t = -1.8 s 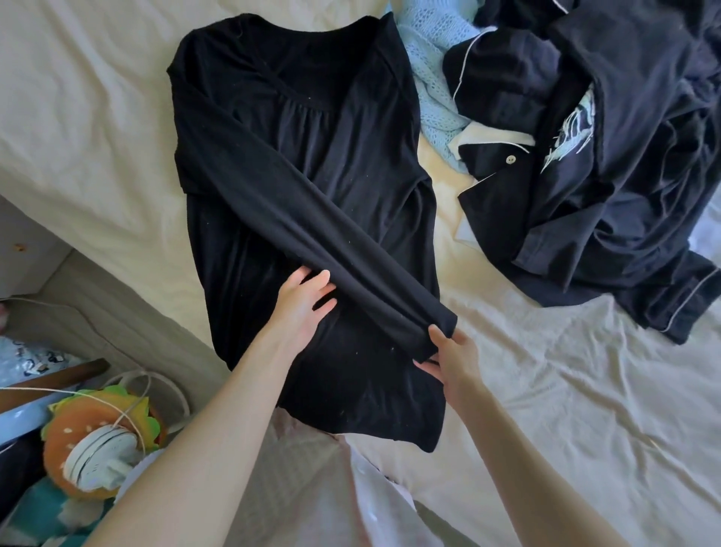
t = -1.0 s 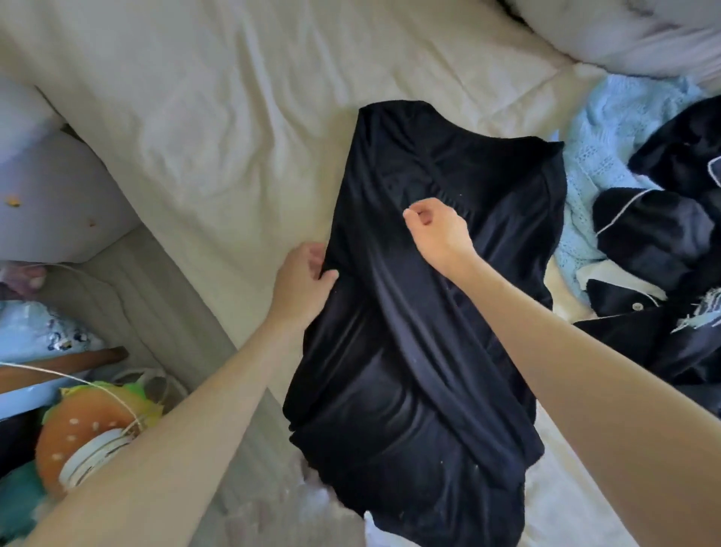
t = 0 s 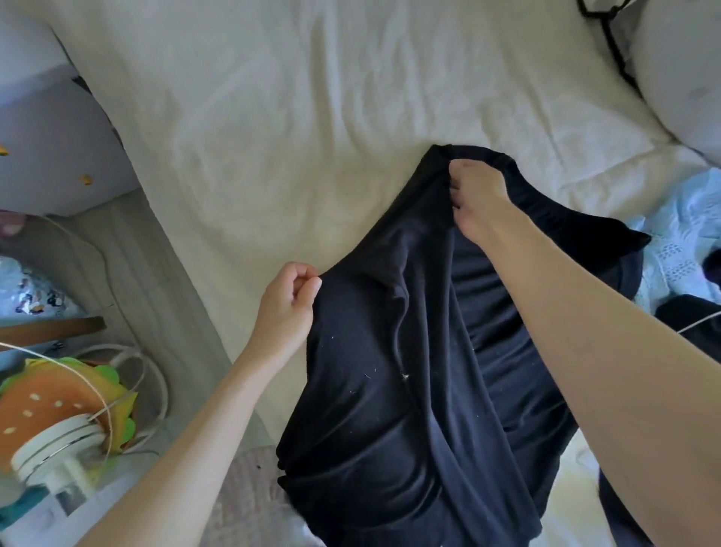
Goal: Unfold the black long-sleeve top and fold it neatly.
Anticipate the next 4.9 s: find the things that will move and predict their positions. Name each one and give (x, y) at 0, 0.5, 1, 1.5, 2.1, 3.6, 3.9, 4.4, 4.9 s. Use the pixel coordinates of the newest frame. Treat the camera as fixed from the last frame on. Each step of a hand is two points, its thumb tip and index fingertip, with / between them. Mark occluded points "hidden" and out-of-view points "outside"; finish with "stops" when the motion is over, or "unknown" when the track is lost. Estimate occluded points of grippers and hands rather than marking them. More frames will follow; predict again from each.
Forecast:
black long-sleeve top: (445, 344) (449, 355) (441, 373) (437, 380) (447, 396) (427, 378) (423, 405) (428, 468) outside
left hand: (312, 275)/(318, 276) (366, 264)/(370, 253) (336, 369)/(326, 377) (280, 404)/(282, 390) (477, 524)/(473, 503) (262, 494)/(253, 494) (196, 506)/(203, 489) outside outside
right hand: (453, 180)/(435, 175) (442, 188)/(442, 197) (491, 429)/(503, 422) (515, 508)/(508, 518) outside outside outside outside outside

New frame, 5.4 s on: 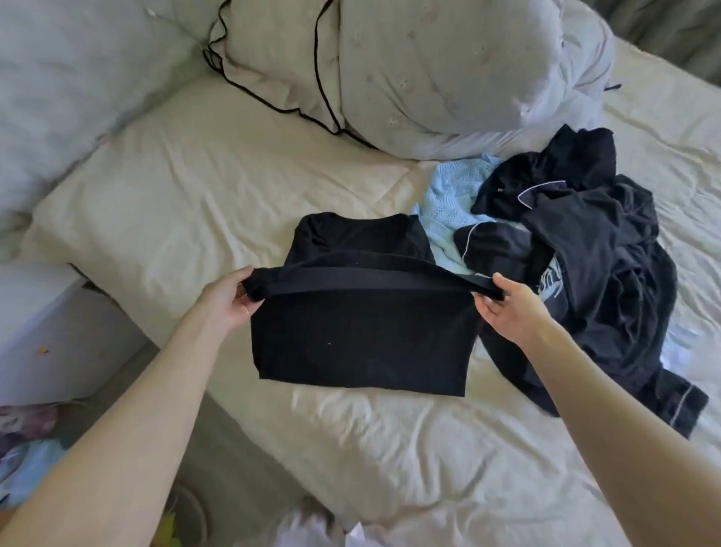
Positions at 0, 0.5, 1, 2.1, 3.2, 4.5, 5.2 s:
black long-sleeve top: (363, 310) (363, 288) (363, 286) (423, 286) (419, 366) (413, 321) (413, 323)
left hand: (255, 270)/(258, 272) (275, 253)/(269, 253) (279, 329)/(277, 331) (373, 356)/(387, 340) (357, 407)/(376, 402) (396, 315)/(401, 296) (383, 299)/(373, 300)
right hand: (489, 277)/(483, 280) (455, 260)/(453, 260) (450, 350)/(448, 351) (463, 342)/(461, 339) (462, 440)/(484, 446) (436, 314)/(433, 304) (448, 316)/(448, 322)

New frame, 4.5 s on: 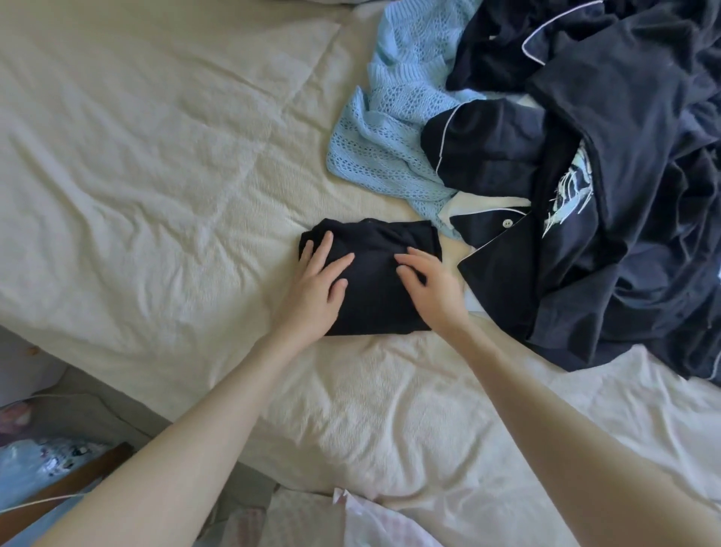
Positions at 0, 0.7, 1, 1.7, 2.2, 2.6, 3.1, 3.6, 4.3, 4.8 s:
black long-sleeve top: (372, 277) (372, 279) (357, 328) outside outside outside outside outside outside outside
left hand: (343, 277)/(348, 246) (320, 257)/(311, 257) (288, 306)/(285, 299) outside outside outside outside outside outside outside
right hand: (401, 265)/(398, 248) (419, 264)/(422, 269) (416, 313)/(414, 310) outside outside outside outside outside outside outside

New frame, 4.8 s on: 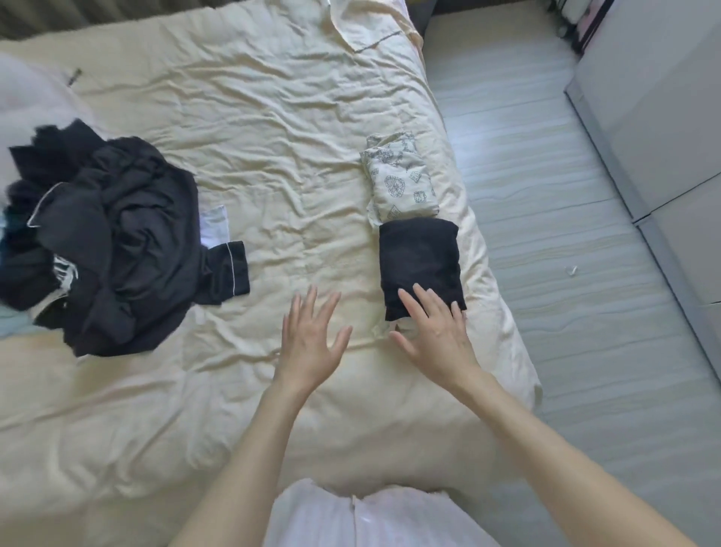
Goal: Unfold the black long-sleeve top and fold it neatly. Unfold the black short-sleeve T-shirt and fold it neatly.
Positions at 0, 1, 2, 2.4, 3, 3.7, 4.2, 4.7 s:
black short-sleeve T-shirt with white logo: (96, 242) (96, 242) (93, 230) outside outside outside outside outside
left hand: (349, 324)/(339, 287) outside outside outside outside unknown
right hand: (392, 330)/(403, 286) outside (117, 268)/(114, 276) outside outside unknown

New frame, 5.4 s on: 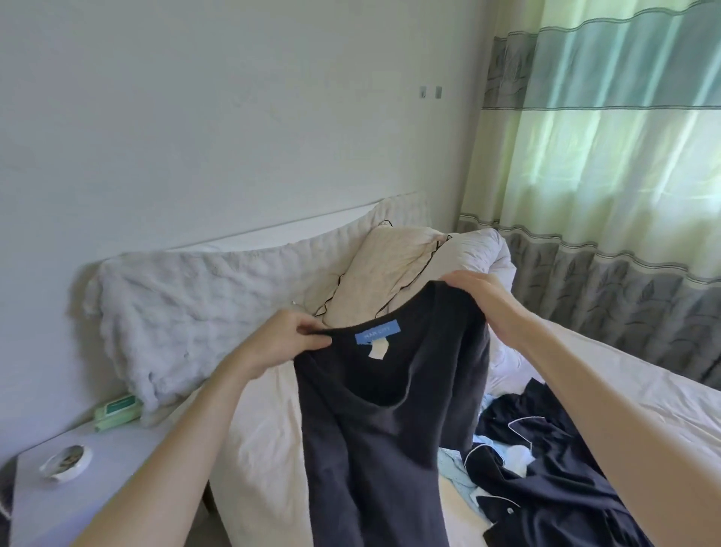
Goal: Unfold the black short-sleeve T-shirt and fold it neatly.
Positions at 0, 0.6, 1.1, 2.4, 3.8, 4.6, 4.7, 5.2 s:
black short-sleeve T-shirt with white logo: (389, 434) (377, 413) (357, 478) outside outside (390, 541) (391, 546) outside
left hand: (331, 340)/(335, 340) (283, 327)/(304, 322) (271, 415)/(279, 415) (290, 453)/(301, 458) (292, 461)/(288, 462) outside outside outside
right hand: (434, 273)/(433, 288) (441, 308)/(459, 320) (426, 388)/(431, 404) (552, 435)/(553, 437) (358, 487)/(364, 467) outside/(373, 525) outside outside

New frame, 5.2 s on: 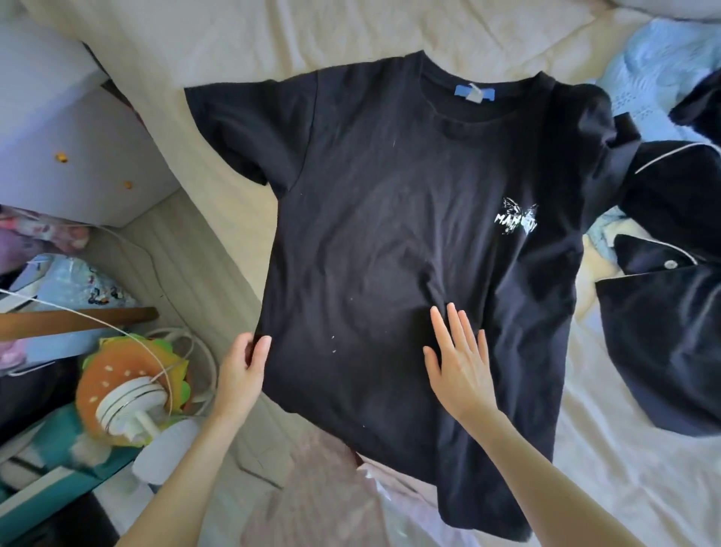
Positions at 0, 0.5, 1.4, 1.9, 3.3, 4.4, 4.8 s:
black short-sleeve T-shirt with white logo: (422, 282) (412, 280) (430, 317) (442, 311) (480, 280) (441, 264) (463, 267)
left hand: (267, 337)/(264, 346) (269, 412)/(266, 413) (420, 470)/(446, 432) (437, 435)/(451, 405) (430, 289)/(439, 255) (470, 142)/(480, 136) (601, 121)/(599, 102)
right hand: (429, 345)/(437, 307) (505, 414)/(520, 388) (614, 497)/(612, 506) (610, 468)/(609, 462) (647, 198)/(635, 202) (548, 268)/(535, 283) (587, 236)/(574, 230)

